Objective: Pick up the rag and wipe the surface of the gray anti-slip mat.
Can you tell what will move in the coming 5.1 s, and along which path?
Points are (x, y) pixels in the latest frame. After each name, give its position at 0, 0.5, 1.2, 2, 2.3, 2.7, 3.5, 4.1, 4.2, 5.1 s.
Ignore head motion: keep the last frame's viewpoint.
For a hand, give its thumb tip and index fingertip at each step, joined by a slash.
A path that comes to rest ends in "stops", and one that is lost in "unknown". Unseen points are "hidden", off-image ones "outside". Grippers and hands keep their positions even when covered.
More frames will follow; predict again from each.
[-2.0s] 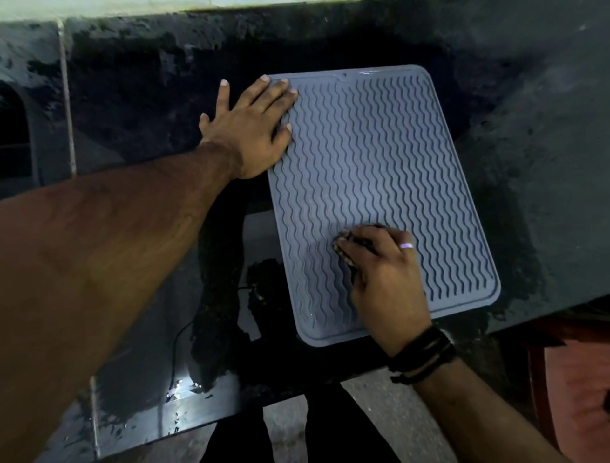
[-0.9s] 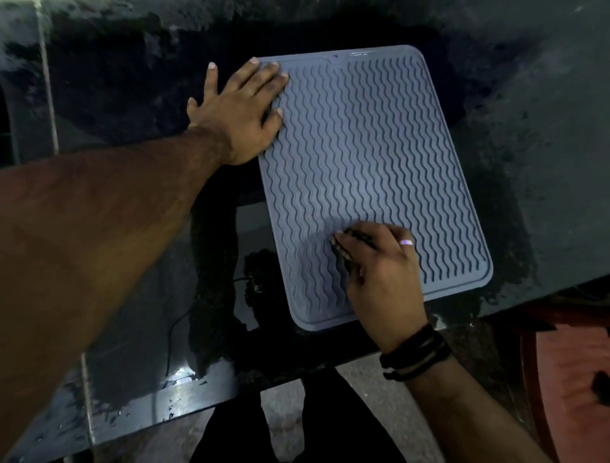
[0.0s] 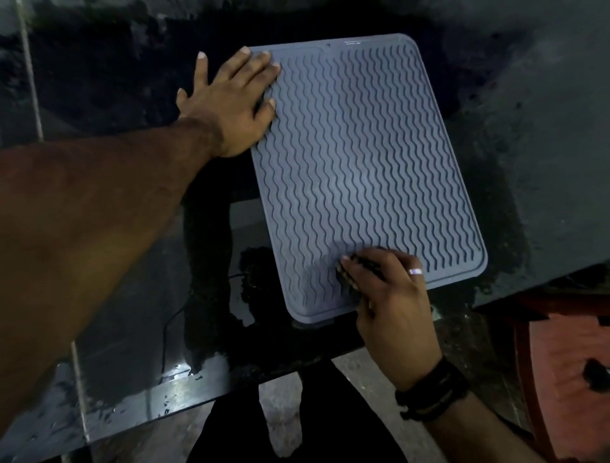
dark patterned rag: (355, 271) (358, 282) (386, 208) (317, 64) (311, 54) (314, 52) (324, 91) (321, 84) (323, 93) (329, 115)
left hand: (274, 100)/(273, 63) (272, 99)/(272, 63) (276, 98)/(276, 56) (287, 108)/(290, 66) stops
right hand: (367, 295)/(350, 264) (371, 308)/(351, 276) (385, 220)/(366, 183) (325, 67)/(313, 48) (322, 50)/(310, 38) (327, 49)/(312, 37) (335, 91)/(322, 75) (331, 83)/(317, 69) (333, 96)/(321, 81) (337, 119)/(327, 105)

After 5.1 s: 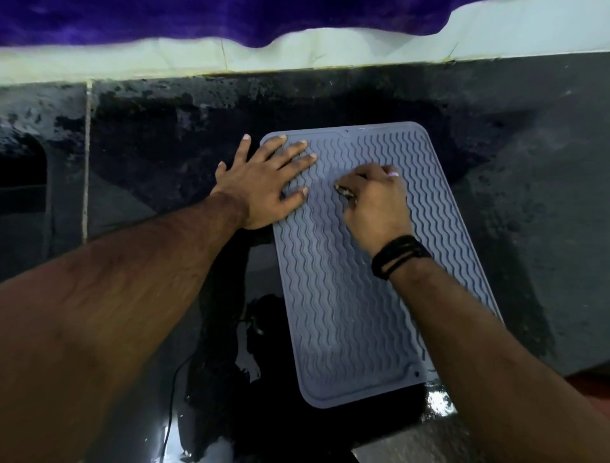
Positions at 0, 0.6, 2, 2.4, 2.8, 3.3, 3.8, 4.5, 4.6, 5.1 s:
dark patterned rag: (346, 193) (354, 218) (362, 242) (367, 257) (369, 263) (372, 281) (378, 292) (373, 287) (382, 306) (390, 335)
right hand: (354, 198)/(344, 183) (361, 227)/(352, 207) (371, 253)/(359, 231) (377, 268)/(362, 248) (377, 275)/(364, 254) (384, 292)/(369, 272) (389, 305)/(371, 285) (385, 302)/(367, 281) (391, 324)/(375, 301) (403, 355)/(384, 330)

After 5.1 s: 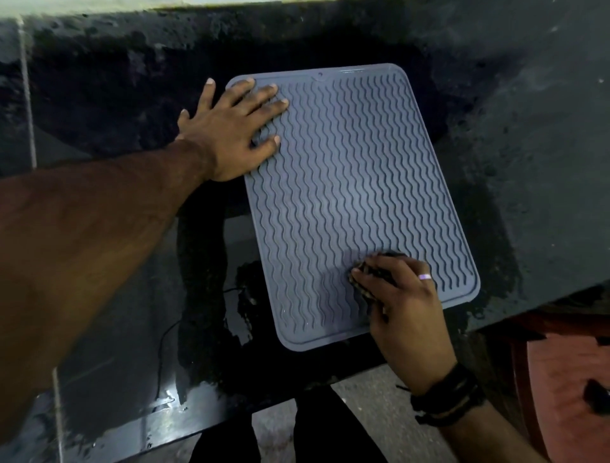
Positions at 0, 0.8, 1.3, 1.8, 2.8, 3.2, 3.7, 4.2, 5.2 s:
dark patterned rag: (366, 280) (372, 296) (380, 320) (383, 334) (364, 147) (329, 76) (332, 78) (335, 89) (343, 111)
right hand: (379, 297)/(360, 275) (382, 314)/(364, 287) (392, 347)/(370, 314) (395, 364)/(372, 326) (370, 156)/(354, 136) (341, 78)/(327, 62) (343, 79)/(331, 67) (344, 92)/(331, 82) (348, 114)/(336, 106)

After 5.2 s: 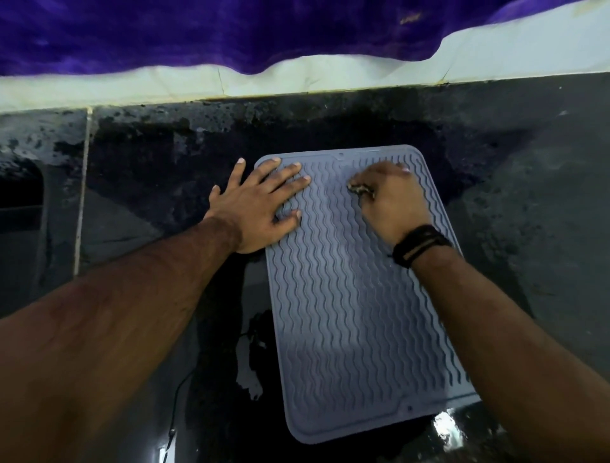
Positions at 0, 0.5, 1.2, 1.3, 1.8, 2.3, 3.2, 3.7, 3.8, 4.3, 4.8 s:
dark patterned rag: (361, 189) (366, 207) (363, 201) (368, 214) (375, 238) (382, 262) (392, 293) (397, 307) (393, 293) (399, 314) (411, 356)
right hand: (367, 192)/(355, 184) (370, 209)/(359, 199) (368, 202)/(358, 194) (371, 217)/(360, 209) (380, 241)/(368, 232) (385, 268)/(374, 255) (398, 299)/(386, 282) (403, 316)/(389, 299) (398, 303)/(385, 285) (402, 324)/(389, 305) (418, 368)/(401, 346)

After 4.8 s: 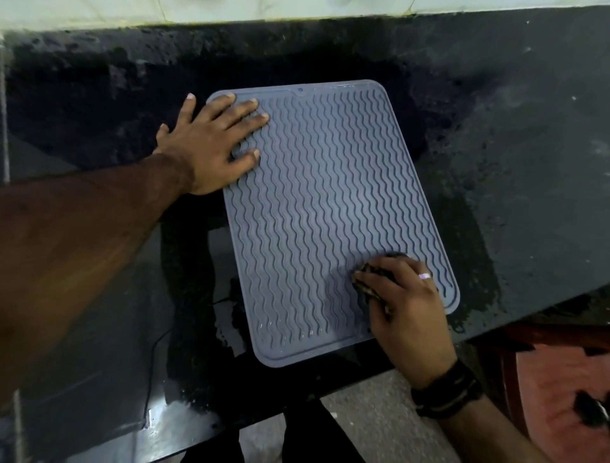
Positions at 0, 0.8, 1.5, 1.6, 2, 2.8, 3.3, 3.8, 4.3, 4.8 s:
dark patterned rag: (370, 284) (382, 314) (402, 216) (384, 178) (338, 90) (339, 113) (341, 118) (344, 119) (341, 116) (345, 125)
left hand: (260, 150)/(265, 110) (260, 151)/(266, 109) (295, 136)/(284, 93) (296, 135)/(295, 96) (306, 133)/(307, 93) stops
right hand: (376, 294)/(361, 277) (385, 333)/(370, 308) (398, 228)/(383, 200) (387, 187)/(371, 163) (349, 97)/(337, 80) (347, 115)/(334, 106) (347, 118)/(336, 109) (351, 121)/(339, 113) (349, 116)/(337, 107) (351, 126)/(338, 116)

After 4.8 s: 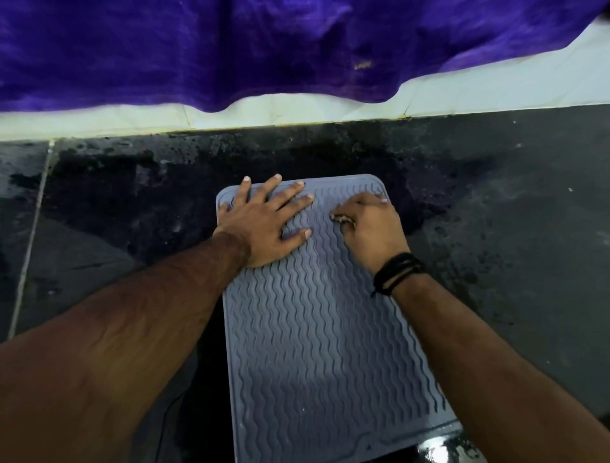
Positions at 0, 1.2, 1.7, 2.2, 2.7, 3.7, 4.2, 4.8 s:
dark patterned rag: (343, 219) (333, 194) (345, 210) (352, 240) (356, 261) (365, 296) (363, 291) (376, 332)
right hand: (348, 221)/(337, 210) (342, 196)/(330, 186) (353, 214)/(341, 207) (357, 243)/(346, 235) (360, 266)/(348, 259) (372, 307)/(359, 298) (370, 298)/(356, 289) (385, 341)/(368, 330)

